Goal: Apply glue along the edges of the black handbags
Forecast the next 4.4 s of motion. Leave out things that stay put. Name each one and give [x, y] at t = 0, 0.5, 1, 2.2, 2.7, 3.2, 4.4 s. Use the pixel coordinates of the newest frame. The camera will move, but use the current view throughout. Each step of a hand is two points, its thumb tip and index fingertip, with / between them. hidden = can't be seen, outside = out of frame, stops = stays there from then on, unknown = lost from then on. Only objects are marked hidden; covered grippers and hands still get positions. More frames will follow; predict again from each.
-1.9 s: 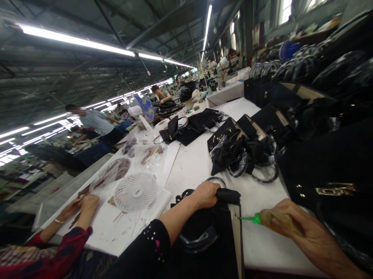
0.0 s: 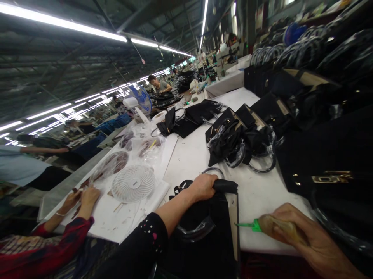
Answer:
glue bottle with green nozzle: [277, 229] [277, 226] [277, 223] hidden hidden [279, 259] [289, 259]

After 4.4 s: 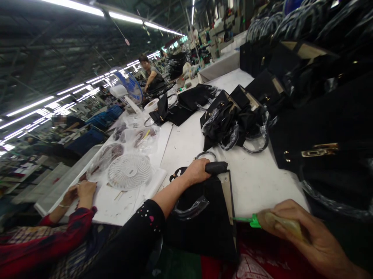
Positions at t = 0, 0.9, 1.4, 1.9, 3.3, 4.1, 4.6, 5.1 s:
black handbag with plastic-wrapped handles: [203, 211] [202, 211] [195, 193] [194, 180] [188, 203] [187, 210] [187, 216] [188, 215]
glue bottle with green nozzle: [277, 226] [274, 236] [267, 210] [253, 190] [257, 189] [260, 197] [258, 206] [260, 202]
left hand: [209, 173]/[210, 171] [206, 172]/[208, 170] [193, 165]/[197, 167] [194, 170]/[202, 166] [188, 210]/[200, 183] [193, 224]/[205, 183] [196, 237]/[205, 187] [194, 254]/[201, 191]
right hand: [278, 226]/[275, 222] [272, 233]/[269, 235] [266, 210]/[261, 208] [259, 191]/[250, 186] [254, 182]/[260, 189] [256, 188]/[266, 199] [258, 198]/[266, 210] [261, 196]/[266, 206]

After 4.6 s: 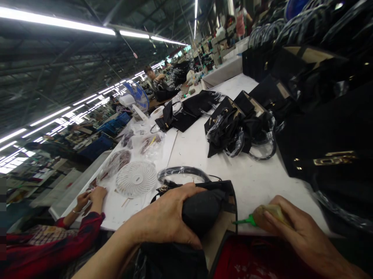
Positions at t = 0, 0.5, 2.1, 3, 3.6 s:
black handbag with plastic-wrapped handles: [192, 229] [194, 227] [193, 241] [194, 237] [194, 237]
glue bottle with green nozzle: [269, 218] [271, 214] hidden [272, 226] [270, 227]
left hand: [202, 253]/[210, 197] [201, 272]/[206, 201] outside/[201, 211] outside/[200, 213] [189, 254]/[199, 222]

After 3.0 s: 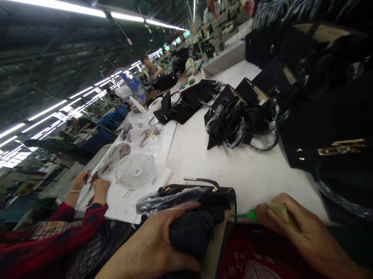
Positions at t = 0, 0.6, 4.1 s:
black handbag with plastic-wrapped handles: [192, 227] [193, 226] [197, 205]
glue bottle with green nozzle: [270, 215] [269, 217] [287, 204]
left hand: [198, 269]/[199, 203] [187, 243]/[198, 212] [188, 220]/[189, 228]
right hand: [273, 212]/[275, 218] [270, 210]/[274, 219] [289, 200]/[287, 204]

